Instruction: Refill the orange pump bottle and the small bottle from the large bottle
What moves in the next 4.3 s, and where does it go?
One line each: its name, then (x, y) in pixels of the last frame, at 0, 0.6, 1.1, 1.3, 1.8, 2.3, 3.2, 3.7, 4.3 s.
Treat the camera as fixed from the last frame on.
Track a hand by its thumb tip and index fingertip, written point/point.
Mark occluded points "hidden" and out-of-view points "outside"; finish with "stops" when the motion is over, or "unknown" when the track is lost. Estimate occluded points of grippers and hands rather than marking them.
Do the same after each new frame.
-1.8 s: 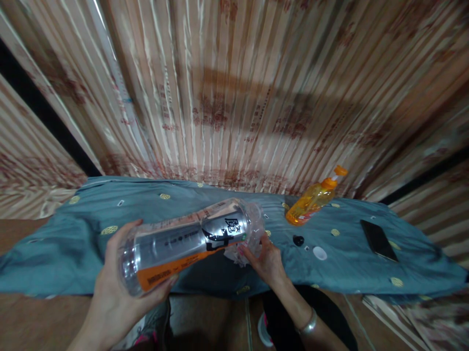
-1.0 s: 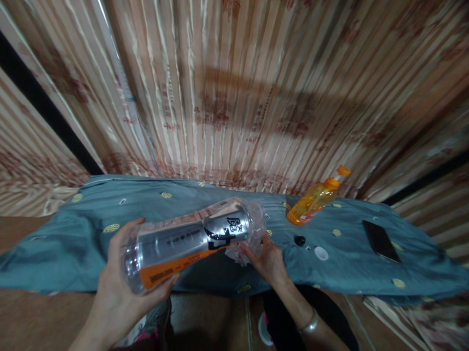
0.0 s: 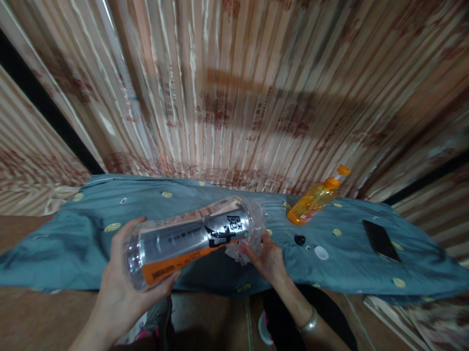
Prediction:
large clear bottle with silver and orange label: (191, 240) (191, 239) (191, 238) (191, 239) (191, 239) (192, 239) (196, 241) (204, 240) (198, 240)
left hand: (172, 259)/(148, 220) (175, 261)/(146, 218) (175, 260)/(146, 219) (175, 260)/(145, 218) (175, 261)/(145, 218) (175, 259)/(146, 219) (176, 262)/(150, 222) (183, 261)/(157, 222) (177, 259)/(149, 220)

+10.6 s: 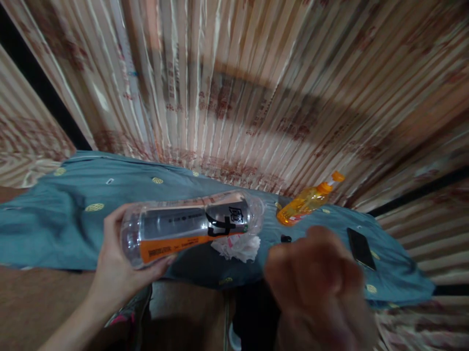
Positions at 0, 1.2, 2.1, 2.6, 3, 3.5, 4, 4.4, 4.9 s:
right hand: (344, 259)/(308, 278) (231, 238)/(239, 229) stops

